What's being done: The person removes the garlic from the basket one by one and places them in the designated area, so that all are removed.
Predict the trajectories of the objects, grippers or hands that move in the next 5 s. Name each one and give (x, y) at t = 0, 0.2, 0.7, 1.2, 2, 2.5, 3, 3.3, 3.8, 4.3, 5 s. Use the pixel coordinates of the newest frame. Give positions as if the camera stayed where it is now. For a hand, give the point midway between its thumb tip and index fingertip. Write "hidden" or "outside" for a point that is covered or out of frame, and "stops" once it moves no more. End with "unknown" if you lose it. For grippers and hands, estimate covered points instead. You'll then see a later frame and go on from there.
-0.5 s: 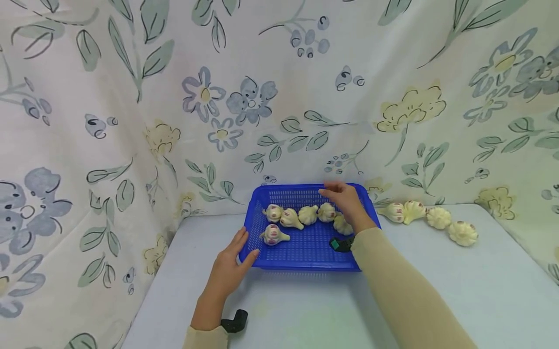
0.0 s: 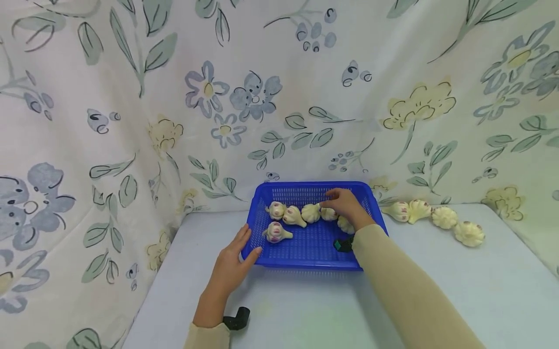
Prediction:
right hand: (322, 199) (324, 200) (325, 203) (327, 207) (327, 215) (326, 217) (326, 218) (326, 219) (326, 219) (323, 218) (320, 204)

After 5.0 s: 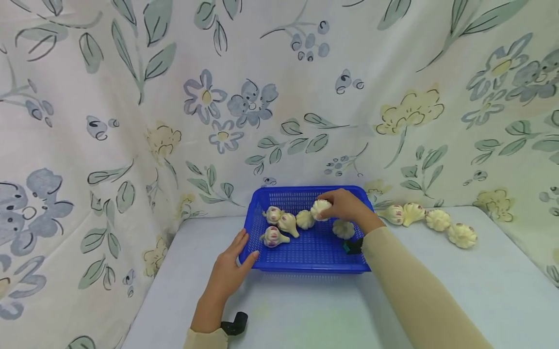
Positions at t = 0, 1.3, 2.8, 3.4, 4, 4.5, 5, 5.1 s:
white garlic bulb: (321, 209) (406, 223) (416, 230) stops
right hand: (317, 208) (406, 218) (421, 227) stops

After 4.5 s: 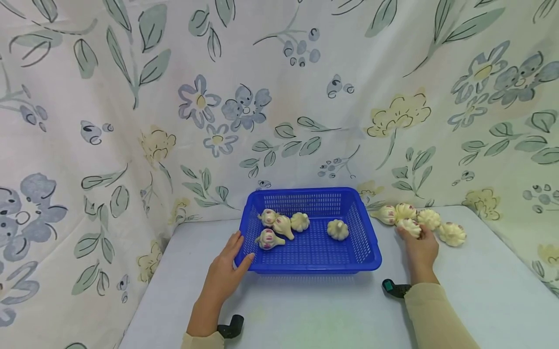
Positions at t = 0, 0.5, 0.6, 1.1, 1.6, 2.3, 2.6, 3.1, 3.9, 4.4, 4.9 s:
right hand: (415, 226) (415, 227) (415, 227) (414, 226) (414, 226) (431, 216) (420, 190) (347, 168) (281, 207) (291, 208) (299, 216)

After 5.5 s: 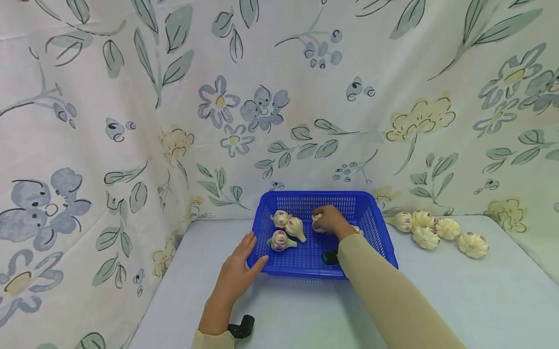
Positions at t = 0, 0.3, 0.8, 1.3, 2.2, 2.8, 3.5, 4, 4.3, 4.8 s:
white garlic bulb: (319, 223) (318, 223) (316, 222) (314, 220) (309, 222) (312, 220) (324, 214) (330, 205) (338, 201) (360, 192)
right hand: (313, 222) (310, 222) (311, 217) (311, 218) (303, 222) (307, 219) (320, 213) (327, 203) (334, 199) (358, 191)

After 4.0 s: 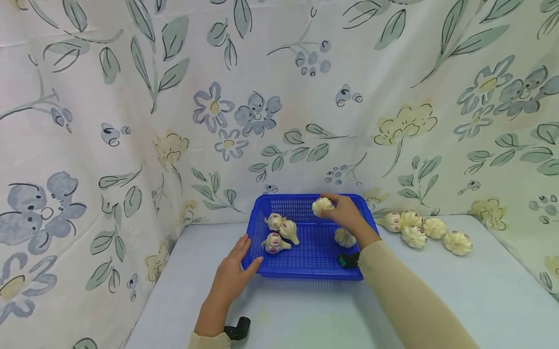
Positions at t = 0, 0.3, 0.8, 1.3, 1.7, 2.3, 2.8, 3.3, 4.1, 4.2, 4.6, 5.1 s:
white garlic bulb: (322, 207) (329, 202) (350, 193) (396, 192) (417, 203) (437, 223) (445, 235) (437, 245) (436, 251) stops
right hand: (319, 205) (326, 201) (348, 193) (396, 190) (417, 196) (436, 218) (446, 231) (444, 240) (444, 244) stops

